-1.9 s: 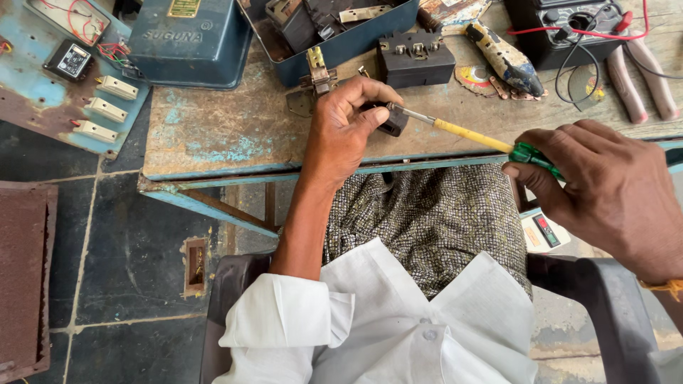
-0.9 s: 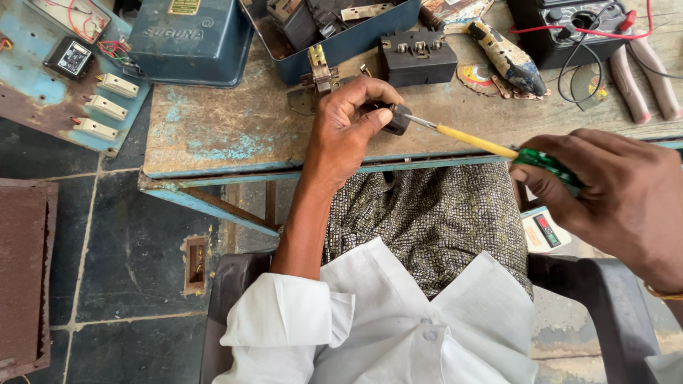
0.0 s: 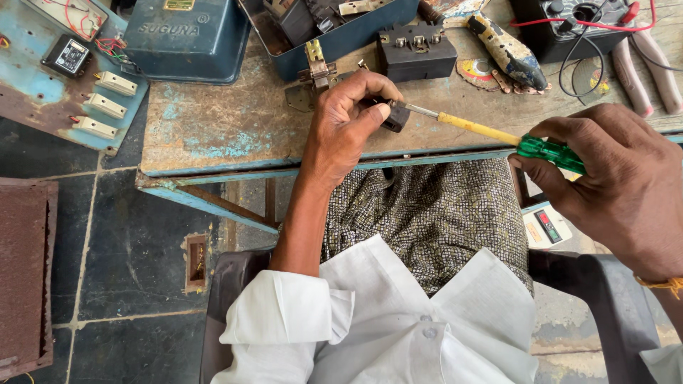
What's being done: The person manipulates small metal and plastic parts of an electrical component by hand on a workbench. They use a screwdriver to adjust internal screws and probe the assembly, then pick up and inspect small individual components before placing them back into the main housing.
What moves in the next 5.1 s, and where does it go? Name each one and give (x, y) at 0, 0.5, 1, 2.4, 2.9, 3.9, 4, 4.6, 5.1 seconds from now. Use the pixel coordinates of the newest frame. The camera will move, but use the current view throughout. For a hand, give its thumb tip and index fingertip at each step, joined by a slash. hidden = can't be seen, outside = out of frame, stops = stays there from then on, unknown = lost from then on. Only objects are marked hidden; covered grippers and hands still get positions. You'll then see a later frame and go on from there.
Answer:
green-handled screwdriver with yellow shaft: (515, 141) (517, 141) (508, 155) (508, 159) (516, 155) (510, 159) (512, 159) (507, 164) (506, 164)
right hand: (521, 165)/(539, 135) (523, 163)/(538, 134) (513, 179)/(534, 148) (511, 180)/(526, 149) (517, 179)/(542, 154) (508, 190)/(531, 150) (513, 187)/(532, 157) (512, 188)/(529, 154) (507, 187)/(516, 153)

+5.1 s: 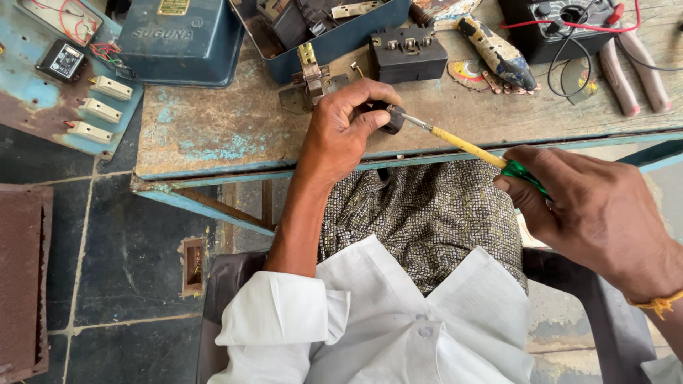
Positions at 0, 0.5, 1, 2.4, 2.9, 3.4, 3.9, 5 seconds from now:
small black coil with metal terminals: (385, 116) (386, 115) (387, 114) (388, 115) (385, 115) (388, 116) (395, 124) (418, 155)
left hand: (388, 118)/(397, 103) (392, 116)/(399, 101) (391, 116)/(400, 104) (391, 118)/(400, 104) (389, 117)/(397, 104) (401, 129)/(404, 104) (410, 141)/(413, 115) (432, 164)/(442, 138)
right hand: (502, 186)/(511, 152) (495, 190)/(506, 156) (495, 194)/(512, 159) (496, 193)/(517, 164) (496, 192)/(516, 165) (496, 188)/(512, 162) (501, 185)/(513, 159) (499, 189)/(502, 165)

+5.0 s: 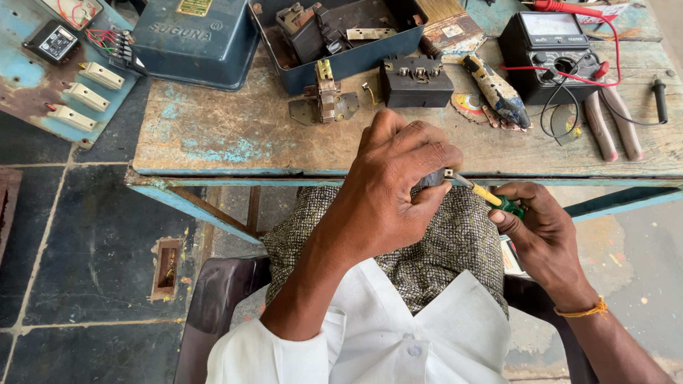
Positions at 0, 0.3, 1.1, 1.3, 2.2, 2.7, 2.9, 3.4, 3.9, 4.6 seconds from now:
green-handled screwdriver with yellow shaft: (494, 199) (508, 202) (510, 225) (511, 231) (506, 236) (505, 237) (506, 237) (520, 240) stops
small black coil with metal terminals: (431, 179) (411, 166) (394, 157) (392, 159) (394, 162) stops
left hand: (442, 189)/(456, 166) (441, 188)/(438, 167) (424, 173)/(420, 158) (420, 173)/(418, 165) (422, 178)/(417, 165) (422, 179)/(417, 167) (421, 180)/(418, 165) (417, 174)/(417, 159) (418, 176)/(419, 161) (425, 177)/(423, 171)
right hand: (491, 218)/(495, 197) (503, 221)/(513, 200) (505, 240)/(534, 219) (506, 247)/(537, 221) (503, 251)/(518, 225) (505, 254)/(519, 225) (505, 251)/(521, 224) (515, 261)/(534, 233) (512, 257)/(529, 227) (523, 265)/(524, 226)

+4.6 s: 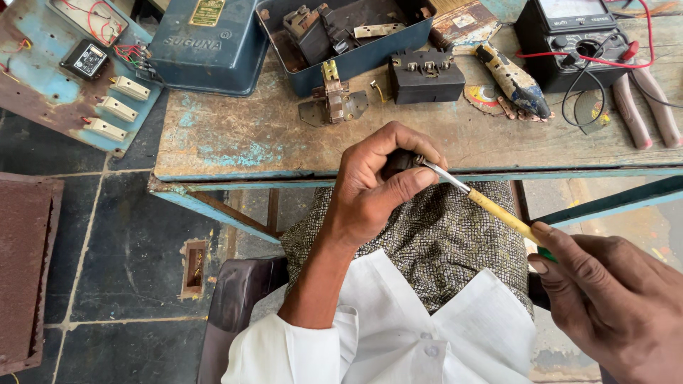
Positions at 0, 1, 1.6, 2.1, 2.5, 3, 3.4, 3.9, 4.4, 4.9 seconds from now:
green-handled screwdriver with yellow shaft: (536, 237) (535, 247) (531, 257) (531, 253) (526, 254) (520, 212) (518, 168) (464, 130) stops
small black coil with metal terminals: (401, 165) (411, 174) (409, 173) (410, 175) (408, 175) (392, 170) (393, 166) (420, 171) (428, 171) (437, 178)
tiny metal screw: hidden hidden hidden hidden hidden hidden hidden hidden (454, 162) (468, 174)
left hand: (432, 175)/(430, 168) (415, 188)/(423, 176) (416, 191)/(427, 178) (418, 192)/(428, 179) (414, 191)/(424, 181) (383, 152)/(388, 143) (382, 147)/(387, 140) (412, 158)/(422, 146) (449, 173)/(445, 162) (469, 188)/(448, 169)
right hand: (543, 262)/(543, 222) (539, 275)/(535, 230) (545, 274)/(531, 250) (530, 277)/(533, 248) (530, 278)/(527, 249) (527, 234)/(529, 201) (525, 183)/(532, 159) (450, 168)/(453, 146) (465, 178)/(467, 155) (472, 182)/(478, 164)

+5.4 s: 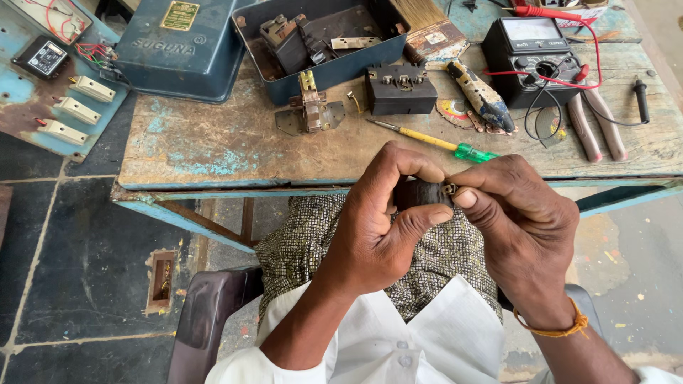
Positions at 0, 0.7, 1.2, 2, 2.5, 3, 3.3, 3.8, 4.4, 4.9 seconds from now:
small black coil with metal terminals: (420, 195) (424, 196) (424, 197) (408, 191) (387, 179) (399, 187) (423, 202) (432, 200) stops
tiny metal screw: (449, 190) (454, 191) hidden hidden hidden (425, 150) stops
left hand: (450, 206)/(429, 185) (453, 209)/(441, 187) (441, 207)/(443, 186) (429, 201)/(427, 189) (402, 184)/(399, 170) (418, 195)/(416, 180) (432, 211)/(431, 194) (441, 217)/(444, 178) (442, 216)/(444, 185) (440, 213)/(447, 190)
right hand: (457, 197)/(458, 177) (459, 196)/(458, 180) (455, 200)/(454, 185) (459, 195)/(458, 180) (432, 157)/(435, 146) (471, 170)/(471, 160) (454, 211)/(446, 193) (465, 199)/(451, 190) (463, 201)/(451, 195) (461, 201)/(449, 200)

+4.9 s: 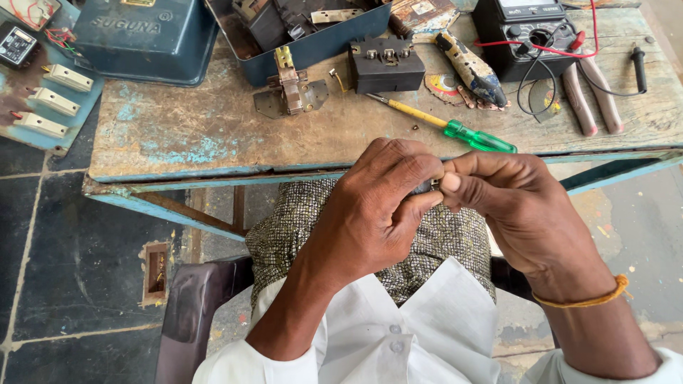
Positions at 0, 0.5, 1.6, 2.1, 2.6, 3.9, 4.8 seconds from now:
small black coil with metal terminals: (426, 187) (422, 189) hidden (435, 196) (436, 196) (437, 197) (415, 190)
left hand: (431, 195)/(438, 171) (431, 195)/(435, 170) (444, 211)/(460, 178) (446, 208)/(449, 174) (448, 208)/(448, 177) (446, 203)/(453, 188) (441, 211)/(435, 199)
right hand: (455, 181)/(442, 180) (450, 183)/(436, 181) (462, 197)/(447, 190) (469, 194)/(458, 179) (475, 192)/(460, 179) (467, 190)/(455, 189) (455, 203)/(450, 203)

